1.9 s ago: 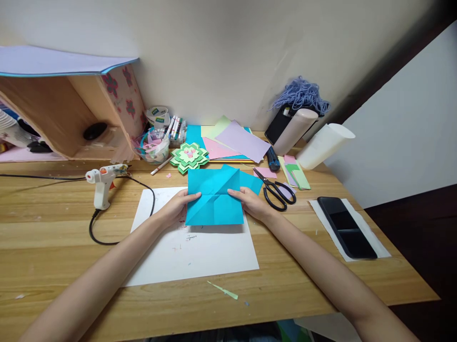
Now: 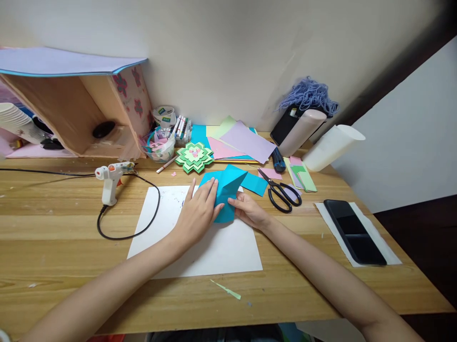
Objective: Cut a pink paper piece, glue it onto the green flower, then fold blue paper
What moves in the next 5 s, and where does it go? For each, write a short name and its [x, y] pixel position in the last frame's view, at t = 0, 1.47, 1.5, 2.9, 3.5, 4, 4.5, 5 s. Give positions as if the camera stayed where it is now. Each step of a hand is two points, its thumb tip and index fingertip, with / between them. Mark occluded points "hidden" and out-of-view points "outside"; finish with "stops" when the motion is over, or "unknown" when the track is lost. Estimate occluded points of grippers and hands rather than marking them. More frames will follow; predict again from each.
creased blue paper square: [224, 194] [224, 188] [224, 186] [229, 193] [231, 202] [227, 197] stops
left hand: [223, 204]/[222, 183] [214, 187]/[206, 175] [213, 187]/[205, 173] [225, 206]/[230, 186] [225, 206]/[233, 201] [223, 208]/[232, 203] [222, 206]/[226, 205] [221, 209]/[224, 209]
right hand: [229, 200]/[219, 191] [242, 186]/[257, 167] [242, 185]/[259, 167] [229, 210]/[224, 195] [227, 209]/[223, 198] [236, 206]/[233, 200] [236, 205]/[234, 204] [234, 206]/[233, 207]

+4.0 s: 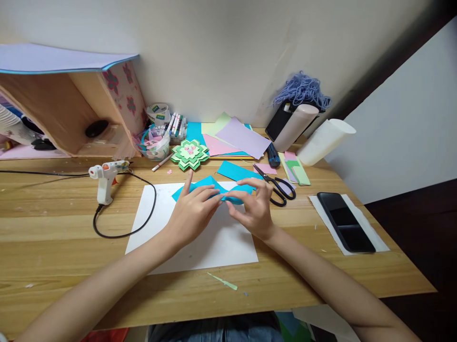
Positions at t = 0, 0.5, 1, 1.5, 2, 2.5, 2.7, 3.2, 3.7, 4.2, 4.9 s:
creased blue paper square: [221, 193] [221, 193] [221, 192] [218, 187] [220, 193] [219, 196] [219, 193] [208, 207] [215, 200] [219, 190] [218, 194]
left hand: [218, 204]/[227, 198] [217, 202]/[221, 200] [216, 204]/[218, 204] [207, 192]/[207, 195] [214, 200]/[212, 205] [217, 203]/[219, 196] [217, 204]/[221, 200] [206, 188]/[207, 191] [205, 187]/[203, 190] [208, 190]/[209, 193] [209, 196]/[210, 197]
right hand: [231, 201]/[228, 195] [230, 200]/[229, 199] [229, 201]/[227, 202] [231, 196]/[251, 180] [231, 197]/[232, 188] [229, 198]/[228, 197] [227, 201]/[226, 199] [228, 200]/[242, 185] [225, 202]/[225, 197] stops

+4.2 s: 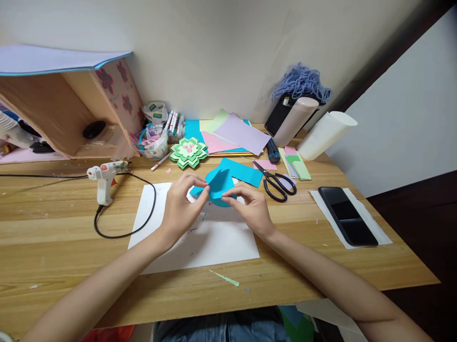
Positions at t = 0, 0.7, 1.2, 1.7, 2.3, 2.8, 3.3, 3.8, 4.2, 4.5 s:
creased blue paper square: [218, 187] [217, 192] [217, 196] [215, 200] [212, 176] [205, 187] [205, 187] [209, 193] [208, 195] [206, 189]
left hand: [207, 188]/[207, 190] [208, 193]/[209, 194] [225, 210]/[222, 194] [221, 204]/[221, 194] [192, 167]/[200, 178] [202, 175]/[208, 174] [203, 175]/[210, 176] [215, 192]/[217, 188] [215, 190]/[217, 191] [208, 183]/[200, 178]
right hand: [224, 198]/[223, 196] [224, 200]/[222, 198] [227, 201]/[229, 199] [231, 199]/[236, 195] [239, 187]/[238, 185] [231, 197]/[230, 195] [232, 196]/[229, 194] [230, 199]/[227, 196] [229, 203]/[222, 201] [229, 202]/[223, 199]

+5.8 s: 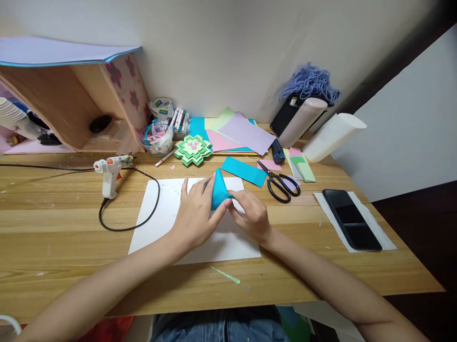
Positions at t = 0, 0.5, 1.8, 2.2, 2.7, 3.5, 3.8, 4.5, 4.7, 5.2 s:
creased blue paper square: [218, 191] [220, 190] [213, 184] [228, 186] [228, 198] [232, 200] [234, 195] [231, 201] [230, 199] [226, 193]
left hand: [229, 201]/[220, 177] [225, 199]/[226, 182] [218, 184]/[213, 173] [233, 207]/[229, 219] [224, 198]/[228, 182] [223, 199]/[231, 188] [221, 198]/[231, 188] [222, 202]/[233, 192] [221, 200]/[232, 192] [218, 197]/[228, 188]
right hand: [231, 202]/[224, 192] [230, 203]/[223, 193] [238, 189]/[245, 186] [238, 187]/[239, 184] [232, 195]/[238, 188] [233, 199]/[237, 190] [233, 199]/[236, 189] [236, 201]/[241, 193] [234, 203]/[237, 194] [236, 200]/[234, 195]

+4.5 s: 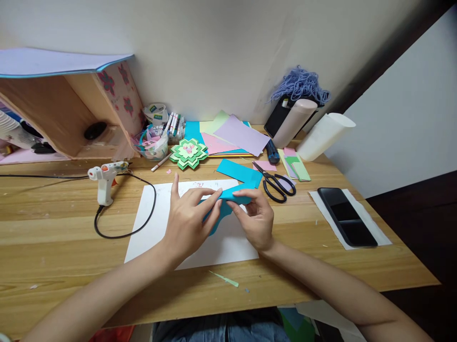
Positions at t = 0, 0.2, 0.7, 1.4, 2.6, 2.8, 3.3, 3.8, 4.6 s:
creased blue paper square: [226, 203] [224, 202] [220, 195] [222, 195] [212, 187] [209, 191] [214, 195] [211, 188] [215, 208]
left hand: [217, 205]/[227, 194] [216, 203]/[226, 195] [213, 201]/[222, 191] [217, 202]/[225, 193] [221, 198]/[219, 200] [223, 200]/[223, 197] [215, 191]/[223, 188] [219, 196]/[223, 195] [216, 200]/[218, 198]
right hand: [230, 203]/[235, 195] [229, 206]/[231, 196] [231, 203]/[228, 198] [231, 203]/[232, 206] [233, 195]/[233, 191] [232, 198]/[226, 194] [229, 196]/[226, 192] [234, 192]/[229, 188] [228, 201]/[224, 201]

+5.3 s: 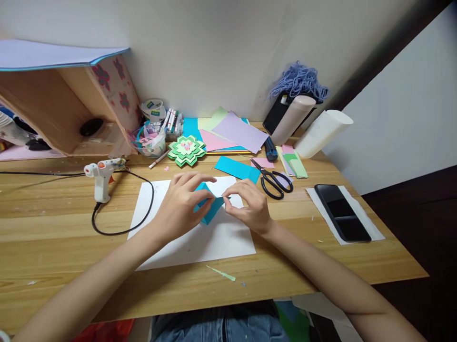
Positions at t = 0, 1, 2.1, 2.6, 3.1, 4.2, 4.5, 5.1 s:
creased blue paper square: [211, 204] [212, 187] [209, 191] [209, 188] [215, 188] [217, 193] [217, 192] [213, 200]
left hand: [211, 198]/[215, 201] [196, 177]/[179, 157] [209, 200]/[191, 164] [209, 193]/[206, 173] [213, 193]/[214, 178] [216, 198]/[215, 184] [216, 196]/[220, 183] [209, 195]/[222, 191]
right hand: [228, 198]/[225, 198] [233, 185]/[235, 182] [221, 193]/[228, 176] [220, 195]/[221, 181] [225, 197]/[226, 184] [227, 194]/[234, 190] [228, 194]/[231, 191] [226, 200]/[228, 199]

